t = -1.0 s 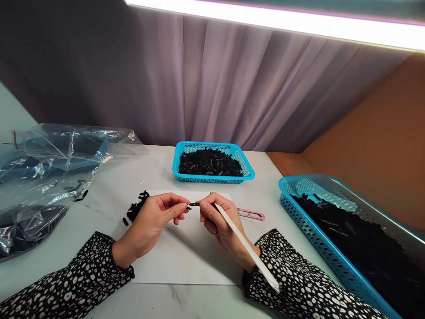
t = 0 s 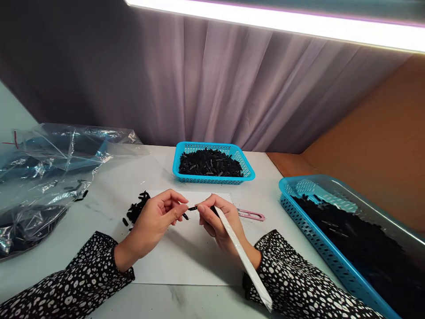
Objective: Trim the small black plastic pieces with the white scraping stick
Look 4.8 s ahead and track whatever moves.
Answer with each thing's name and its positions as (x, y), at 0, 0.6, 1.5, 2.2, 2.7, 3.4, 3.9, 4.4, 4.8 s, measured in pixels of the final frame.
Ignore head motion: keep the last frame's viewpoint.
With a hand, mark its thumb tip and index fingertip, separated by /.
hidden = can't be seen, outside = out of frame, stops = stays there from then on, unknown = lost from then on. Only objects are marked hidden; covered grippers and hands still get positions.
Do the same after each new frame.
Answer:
white scraping stick: (242, 253) (238, 220) (251, 200) (243, 253) (249, 252) (215, 278) (232, 258) (222, 220) (201, 253)
small black plastic piece: (185, 216) (183, 214) (178, 209) (178, 211) (178, 213) (178, 214) (180, 214) (176, 209) (176, 214)
small black plastic piece: hidden hidden (181, 196) (181, 196) (181, 198) (179, 200) (184, 199) (182, 205) (181, 210)
left hand: (190, 205)/(188, 209) (184, 207)/(190, 208) (182, 199)/(178, 207) (181, 200)/(179, 206) (181, 204)/(181, 209) (180, 202)/(178, 212) (183, 202)/(181, 211) (178, 197)/(172, 202) (178, 199)/(176, 201)
right hand: (199, 204)/(202, 214) (190, 199)/(198, 213) (204, 163)/(188, 160) (187, 214)/(187, 217) (187, 214)/(189, 215) (187, 222)/(180, 226) (200, 200)/(190, 190) (190, 197)/(196, 199) (181, 215)/(181, 213)

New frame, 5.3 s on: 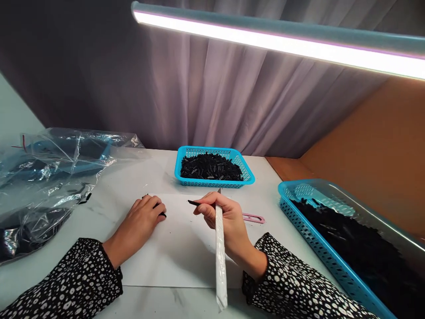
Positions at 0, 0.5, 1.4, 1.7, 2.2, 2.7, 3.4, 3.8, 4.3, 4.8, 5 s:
white scraping stick: (220, 251) (225, 248) (216, 240) (226, 241) (255, 223) (231, 253) (241, 251) (236, 253) (244, 247) (244, 254) (249, 231)
left hand: (163, 213)/(166, 218) (167, 200)/(169, 207) (181, 199)/(187, 195) (183, 197)/(180, 192) (186, 195)/(181, 192) (170, 205)/(171, 207) (167, 214)/(163, 219) (186, 223)/(173, 225) (158, 218)/(163, 212) (162, 215)/(161, 218) (163, 204)/(161, 207)
right hand: (196, 205)/(196, 210) (200, 201)/(201, 208) (196, 202)/(192, 200) (200, 196)/(198, 204) (206, 194)/(207, 206) (195, 205)/(194, 209) (200, 202)/(203, 208) (189, 211)/(187, 211) (194, 202)/(193, 210) (192, 208)/(192, 211) (201, 201)/(199, 208)

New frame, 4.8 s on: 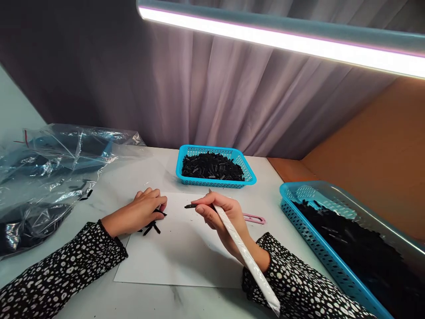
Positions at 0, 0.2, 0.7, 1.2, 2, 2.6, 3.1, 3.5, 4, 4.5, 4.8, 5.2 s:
white scraping stick: (245, 253) (250, 230) (239, 228) (231, 253) (242, 243) (257, 232) (236, 259) (230, 212) (238, 180) (243, 264) (245, 260) (232, 269)
small black plastic piece: hidden (164, 201) (180, 203) (184, 204) (186, 198) (188, 202) (189, 208) hidden hidden hidden hidden hidden
left hand: (162, 213)/(161, 215) (164, 201)/(161, 204) (185, 205)/(187, 199) (188, 206)/(182, 208) (186, 199)/(184, 202) (188, 201)/(179, 211) (189, 207)/(184, 215) (189, 206)/(190, 217) (187, 203)/(183, 220) (184, 203)/(176, 220) (185, 204)/(180, 220) (186, 205)/(183, 221)
right hand: (193, 206)/(193, 209) (203, 199)/(200, 207) (196, 200)/(193, 203) (188, 210)/(187, 209) (196, 200)/(201, 213) (204, 196)/(204, 210) (192, 207)/(188, 205) (200, 175)/(200, 181) (215, 155)/(204, 151) (192, 216)/(191, 220) (191, 217)/(193, 222) (191, 219)/(188, 225)

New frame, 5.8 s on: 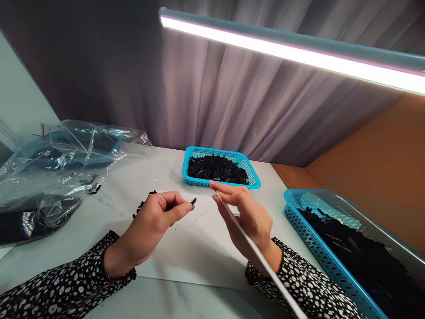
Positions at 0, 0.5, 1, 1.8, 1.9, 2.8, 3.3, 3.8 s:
white scraping stick: (259, 255) (250, 259) (223, 247) (219, 258) (224, 258) (251, 245) (233, 259) (247, 253)
left hand: (195, 203)/(181, 220) (194, 203)/(188, 219) (182, 196)/(190, 188) (192, 201)/(196, 196) (191, 196)/(190, 198) (190, 188)/(187, 198) (192, 200)/(191, 202) (194, 203)/(192, 205)
right hand: (217, 197)/(214, 202) (219, 194)/(205, 189) (200, 207)/(197, 204) (195, 211)/(190, 210) (198, 207)/(194, 207) (206, 197)/(209, 212) (197, 208)/(198, 201) (209, 198)/(207, 199)

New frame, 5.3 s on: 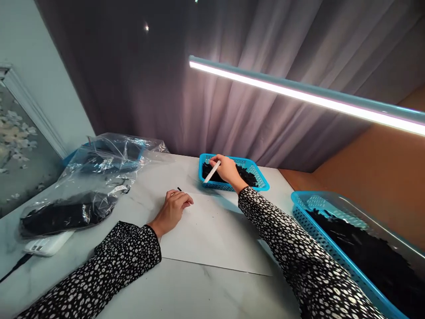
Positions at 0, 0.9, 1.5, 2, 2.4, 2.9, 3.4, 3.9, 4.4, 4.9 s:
white scraping stick: (212, 172) (235, 247) (220, 235) (242, 233) (245, 231) (246, 232) (280, 208) (280, 236) (275, 237) (263, 249)
bunch of small black plastic pieces: hidden hidden hidden (194, 210) (205, 209) (217, 206) (214, 207) (211, 206) (213, 208) (216, 211)
left hand: (188, 202)/(191, 206) (208, 221)/(200, 219) (212, 211)/(201, 211) (201, 196)/(202, 206) (213, 194)/(211, 211) (223, 194)/(222, 215) (226, 196)/(218, 209) (223, 193)/(215, 208) (222, 193)/(215, 209) (226, 197)/(220, 210)
right hand: (209, 160)/(211, 164) (215, 218)/(212, 217) (207, 214)/(205, 213) (220, 203)/(219, 202) (224, 202)/(222, 202) (226, 202)/(223, 206) (255, 188)/(230, 183) (227, 209)/(228, 208) (228, 208)/(225, 210) (232, 212)/(223, 219)

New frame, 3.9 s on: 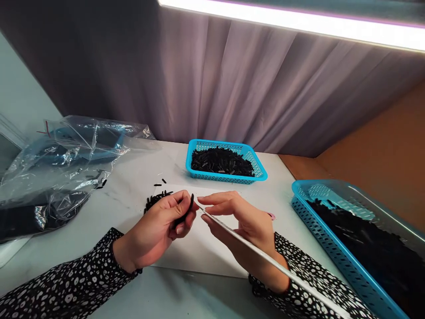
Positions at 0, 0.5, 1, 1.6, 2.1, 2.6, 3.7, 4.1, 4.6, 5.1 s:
white scraping stick: (274, 263) (266, 266) (247, 284) (272, 267) (261, 269) (243, 288) (264, 266) (256, 271) (259, 273) (231, 285)
bunch of small black plastic pieces: (184, 214) (185, 217) (188, 222) (185, 208) (185, 206) (183, 207) (178, 205) (176, 212) (188, 215) (188, 211)
left hand: (200, 196)/(190, 215) (198, 197)/(190, 217) (201, 204)/(195, 219) (200, 201)/(198, 217) (196, 200)/(194, 215) (198, 200)/(191, 221) (199, 203)/(191, 211) (191, 206)/(186, 219) (185, 210)/(190, 226) (188, 208)/(188, 222)
right hand: (205, 217)/(204, 217) (206, 217)/(200, 221) (210, 224)/(197, 233) (213, 219)/(213, 226) (207, 222)/(208, 232) (209, 229)/(201, 236) (213, 222)/(214, 230) (207, 225)/(202, 229) (205, 229)/(207, 238) (209, 227)/(198, 238)

